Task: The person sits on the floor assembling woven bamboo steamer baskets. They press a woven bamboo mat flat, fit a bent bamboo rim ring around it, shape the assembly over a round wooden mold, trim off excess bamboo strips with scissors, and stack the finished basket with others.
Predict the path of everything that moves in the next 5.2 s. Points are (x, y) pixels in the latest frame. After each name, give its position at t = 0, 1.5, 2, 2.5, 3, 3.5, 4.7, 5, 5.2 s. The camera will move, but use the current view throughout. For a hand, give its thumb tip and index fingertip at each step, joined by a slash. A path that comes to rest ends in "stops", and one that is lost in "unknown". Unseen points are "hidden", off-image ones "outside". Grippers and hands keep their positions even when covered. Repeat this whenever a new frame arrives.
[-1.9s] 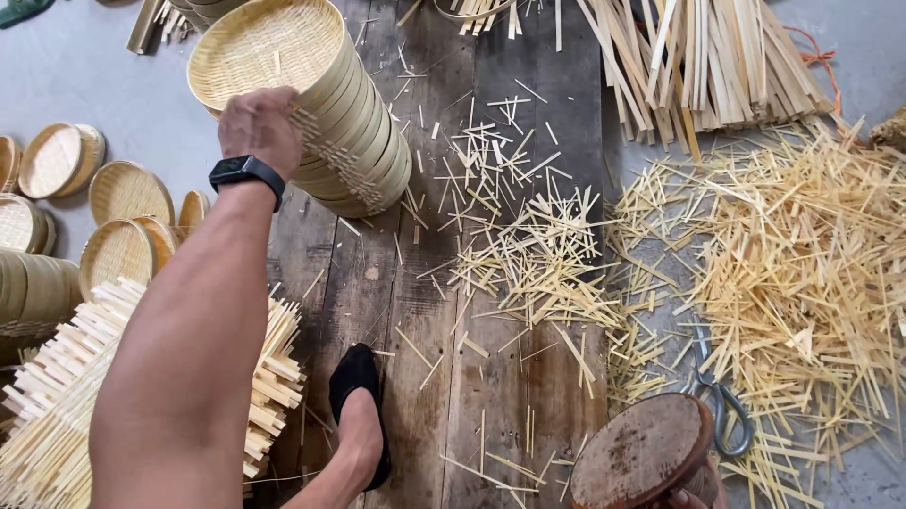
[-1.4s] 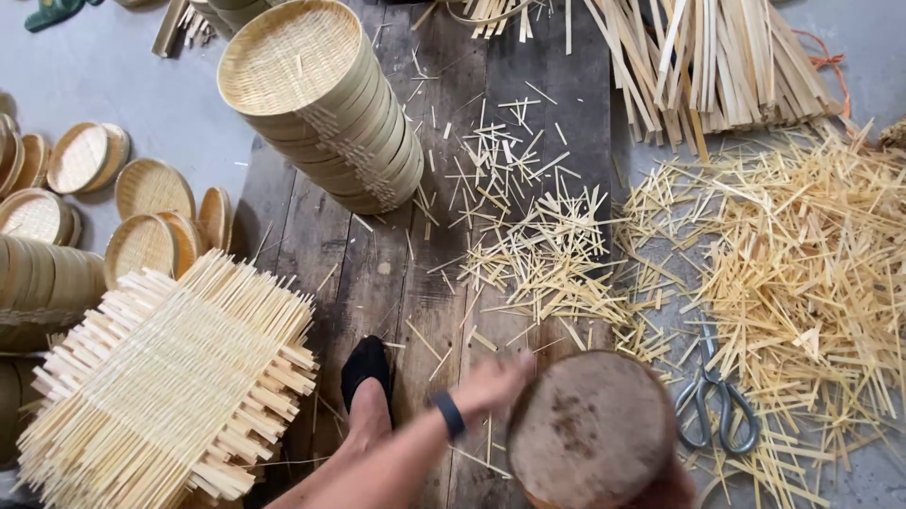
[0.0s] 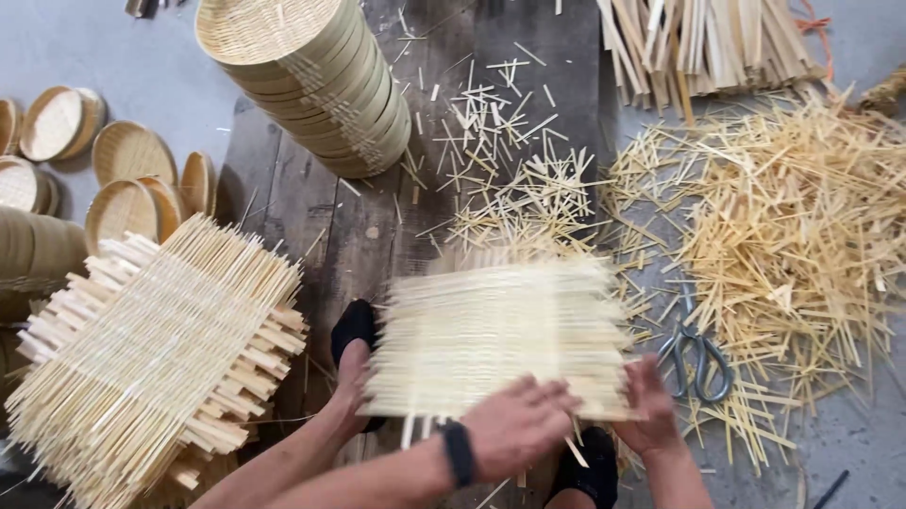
woven bamboo mat: (495, 339) (521, 344) stops
bamboo rim ring: hidden (820, 490) (585, 438) (578, 493) (579, 438) (534, 378) (520, 343) (523, 349) (527, 343)
left hand: (549, 428)/(559, 419) (591, 370)/(582, 325) (515, 313)/(533, 322) (516, 291)/(521, 379) (498, 305)/(534, 345) (464, 291)/(456, 318) (458, 340)/(458, 325) (461, 345)/(457, 333) (464, 327)/(460, 325)
right hand: (638, 355)/(590, 345) outside (595, 480)/(599, 412) (524, 384)/(522, 358) (552, 346)/(565, 321) (630, 326)/(603, 339) (587, 329)/(595, 330) stops

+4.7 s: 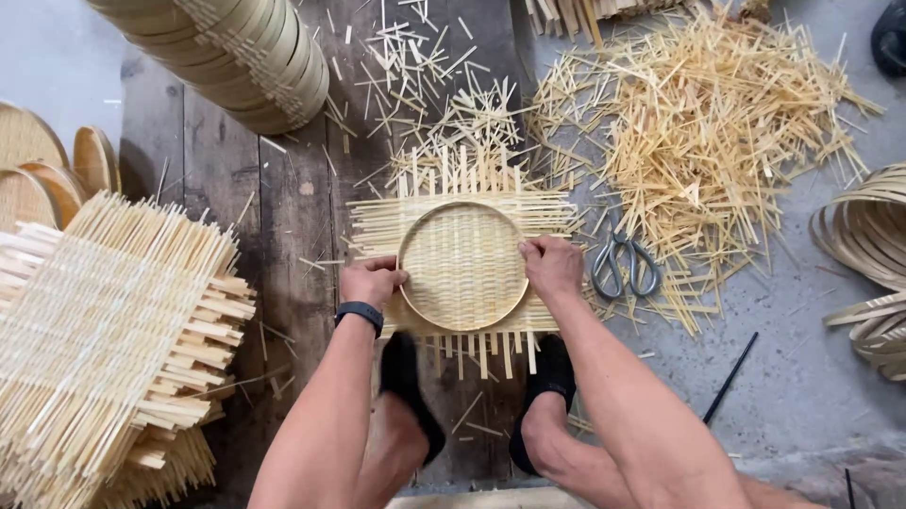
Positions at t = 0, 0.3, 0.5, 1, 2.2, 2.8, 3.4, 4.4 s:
round wooden mold: hidden hidden hidden hidden hidden hidden (509, 266) (489, 252)
woven bamboo mat: (464, 263) (464, 263) (464, 263) (465, 250) (468, 244) (467, 244) (486, 193) (491, 257)
bamboo rim ring: (463, 266) (466, 272) (469, 265) (468, 262) (468, 253) (467, 253) (482, 205) (483, 261)
left hand: (402, 274)/(399, 260) (405, 280)/(400, 270) (406, 261)/(401, 262) (412, 237)/(403, 231) (461, 181)/(457, 192) (430, 178)/(428, 201) (484, 241)/(463, 228) (482, 295)/(509, 254)
right hand: (522, 241)/(528, 242) (527, 245)/(532, 243) (527, 244)/(533, 242) (523, 240)/(531, 232) (484, 184)/(490, 191) (500, 191)/(497, 212) (649, 280)/(649, 277) (592, 271)/(593, 281)

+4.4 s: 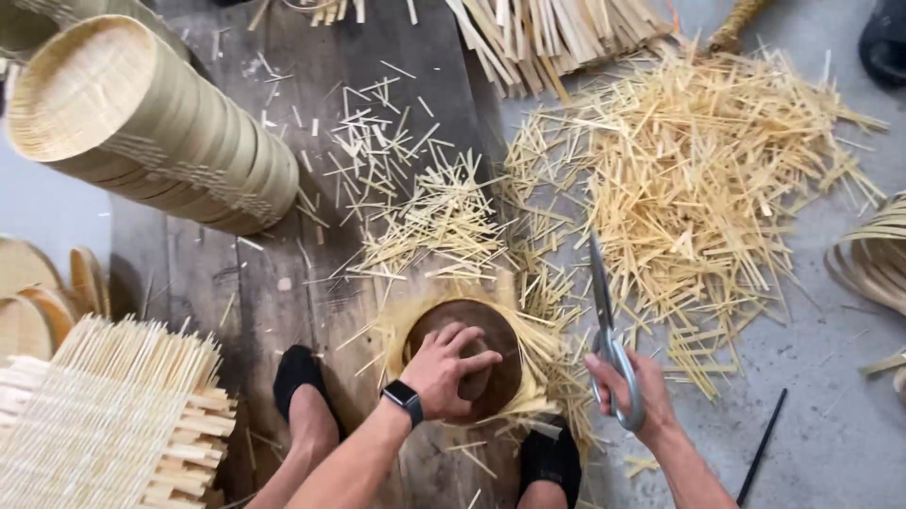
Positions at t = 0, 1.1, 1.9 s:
metal scissors: (610, 344) (557, 352) (573, 351)
left hand: (465, 398)/(490, 349) (479, 385)/(461, 320) (460, 408)/(491, 348)
right hand: (585, 362)/(589, 370) (578, 373)/(591, 363) (579, 342)/(586, 334)

